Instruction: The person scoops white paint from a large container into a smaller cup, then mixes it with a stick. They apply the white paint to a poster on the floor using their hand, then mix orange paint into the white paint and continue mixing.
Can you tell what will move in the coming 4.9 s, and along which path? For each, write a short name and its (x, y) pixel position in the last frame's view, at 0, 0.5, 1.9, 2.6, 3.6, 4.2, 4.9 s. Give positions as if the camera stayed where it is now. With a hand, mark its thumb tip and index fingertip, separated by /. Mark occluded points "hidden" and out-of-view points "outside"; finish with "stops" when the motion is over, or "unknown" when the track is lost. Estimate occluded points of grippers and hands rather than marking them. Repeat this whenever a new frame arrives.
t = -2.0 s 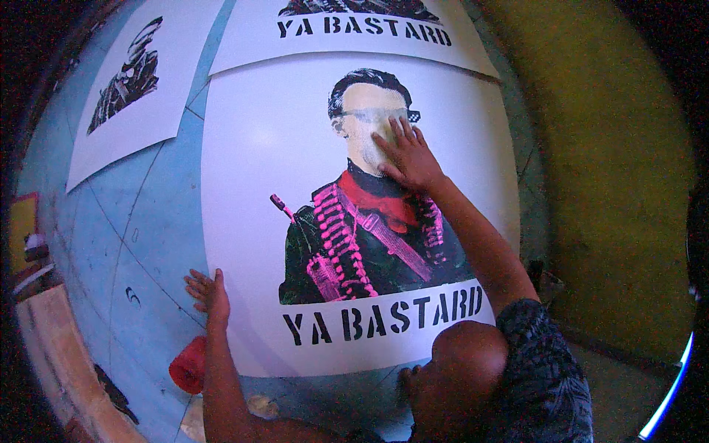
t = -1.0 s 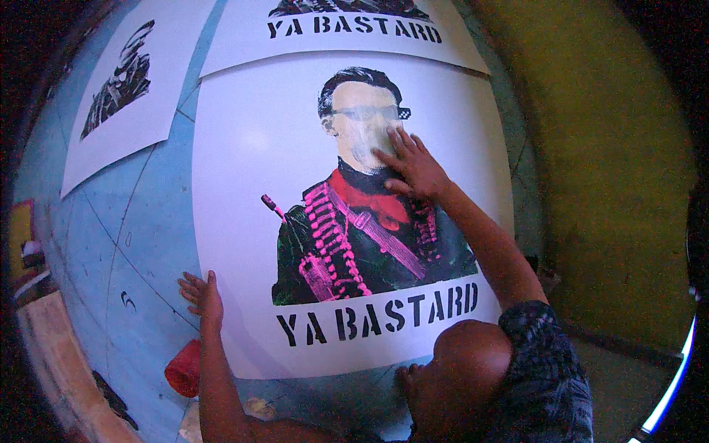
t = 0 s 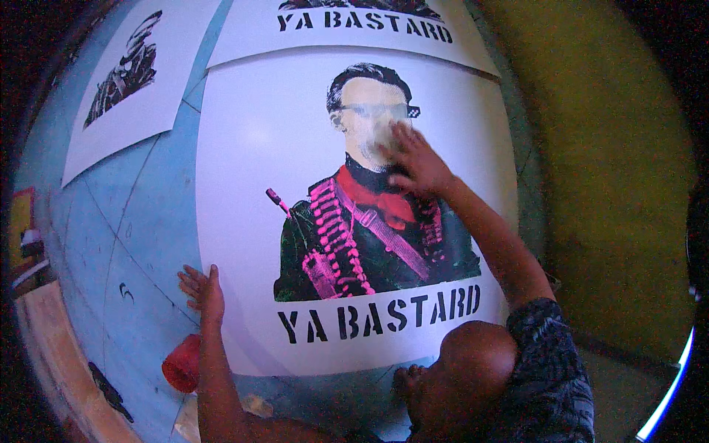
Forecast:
right hand: (386, 180)/(376, 144) (379, 164)/(372, 125) (379, 137)/(379, 103) (381, 143)/(377, 110) (348, 137)/(351, 103) (344, 147)/(348, 109) (336, 193)/(330, 150)

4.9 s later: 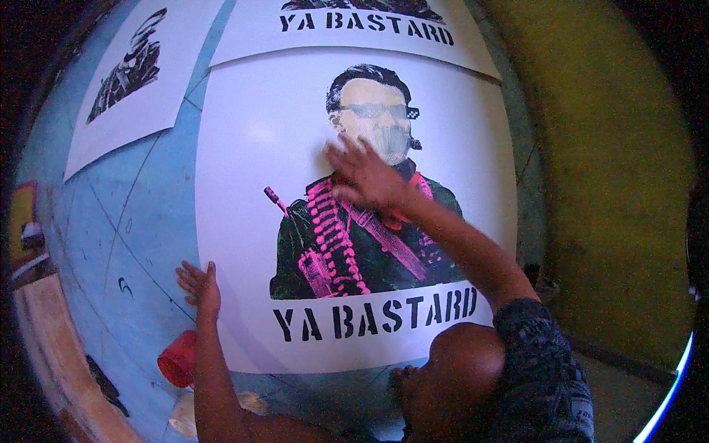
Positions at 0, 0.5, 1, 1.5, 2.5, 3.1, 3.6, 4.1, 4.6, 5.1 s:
right hand: (332, 193)/(327, 150) (324, 354)/(314, 349) (250, 428)/(247, 421) outside unknown

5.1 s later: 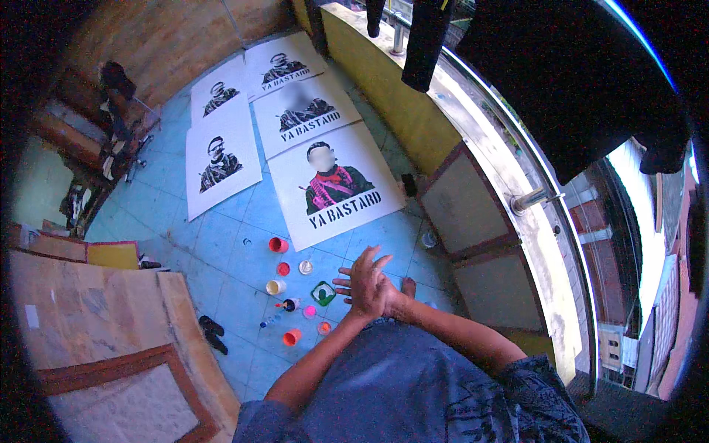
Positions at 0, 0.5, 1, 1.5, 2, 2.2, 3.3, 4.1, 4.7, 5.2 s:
left hand: (382, 273)/(378, 252) (335, 279)/(323, 267) (323, 284)/(345, 269) (375, 286)/(358, 261) (384, 285)/(365, 271) (352, 287)/(357, 286) (372, 289)/(377, 277) (379, 344)/(350, 336) (315, 398)/(331, 372) (325, 401)/(338, 404)
right hand: (370, 263)/(345, 274) (339, 294)/(324, 297) (342, 312)/(324, 286) (352, 284)/(336, 290) (391, 267)/(378, 300) (407, 269)/(385, 284) (401, 269)/(394, 255) (346, 337)/(336, 350) (353, 403)/(341, 405) (378, 409)/(359, 407)

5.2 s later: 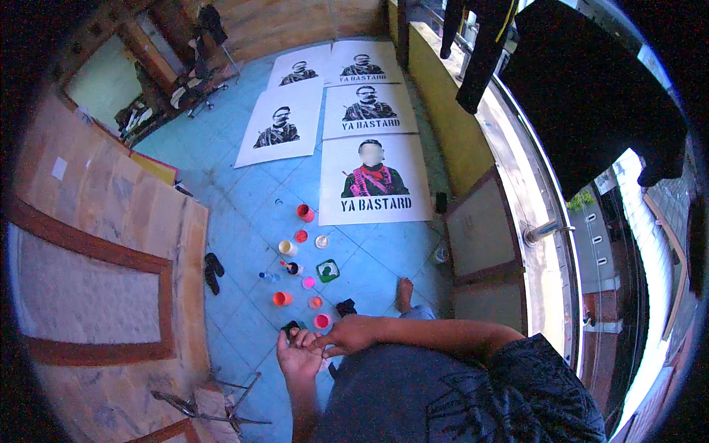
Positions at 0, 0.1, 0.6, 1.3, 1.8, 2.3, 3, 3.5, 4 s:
left hand: (283, 330)/(293, 335) (287, 327)/(292, 335) (293, 328)/(293, 332) (264, 351)/(267, 352) (284, 387)/(287, 389) (260, 375)/(271, 379) (270, 365)/(276, 361) (290, 339)/(287, 327) (363, 322)/(347, 281)
right hand: (329, 357)/(311, 348) (329, 357)/(309, 348) (332, 360)/(315, 349) (337, 341)/(327, 337) (471, 301)/(470, 300) (446, 309)/(445, 308) (457, 308)/(462, 316) (425, 298)/(425, 298) (335, 297)/(307, 297)

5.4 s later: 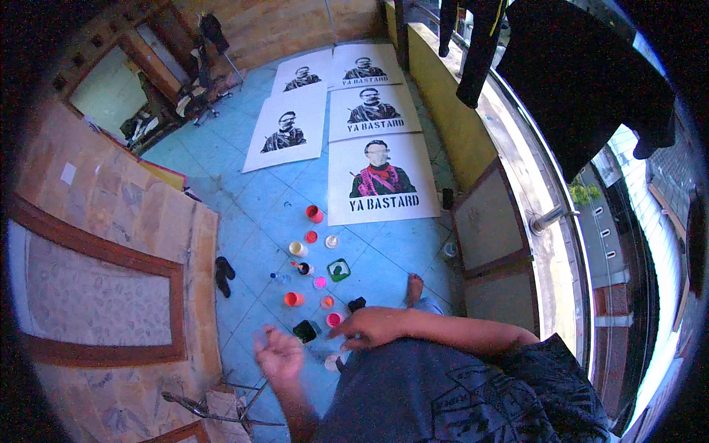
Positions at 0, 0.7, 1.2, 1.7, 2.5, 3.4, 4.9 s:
left hand: (253, 332)/(262, 331) (278, 336)/(281, 333) (304, 322)/(313, 328) (384, 322)/(367, 283) (323, 373)/(324, 372) (345, 386)/(347, 386) (311, 337)/(312, 334)
right hand: (348, 344)/(333, 334) (376, 312)/(370, 311) (367, 322)/(366, 321) (337, 282)/(309, 305) (404, 289)/(403, 292) (453, 283)/(450, 274) (457, 252)/(456, 253)

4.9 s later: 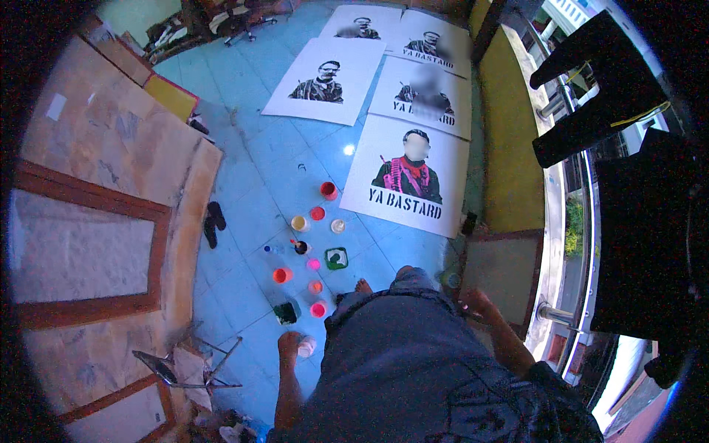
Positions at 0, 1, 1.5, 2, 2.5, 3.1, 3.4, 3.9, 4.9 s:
left hand: (296, 341)/(298, 338) (311, 301)/(311, 305) (320, 304)/(317, 306) (316, 278)/(313, 279) (296, 336)/(297, 335) (314, 350)/(311, 355) (317, 349)/(312, 353) (310, 351)/(306, 353) (302, 345)/(301, 341)
right hand: (462, 298)/(459, 298) (464, 249)/(462, 245) (470, 250)/(467, 251) (470, 263)/(470, 259) (456, 297)/(452, 294) (454, 292)/(459, 290) (460, 290)/(464, 289) (459, 300)/(461, 298) (456, 310)/(454, 308)

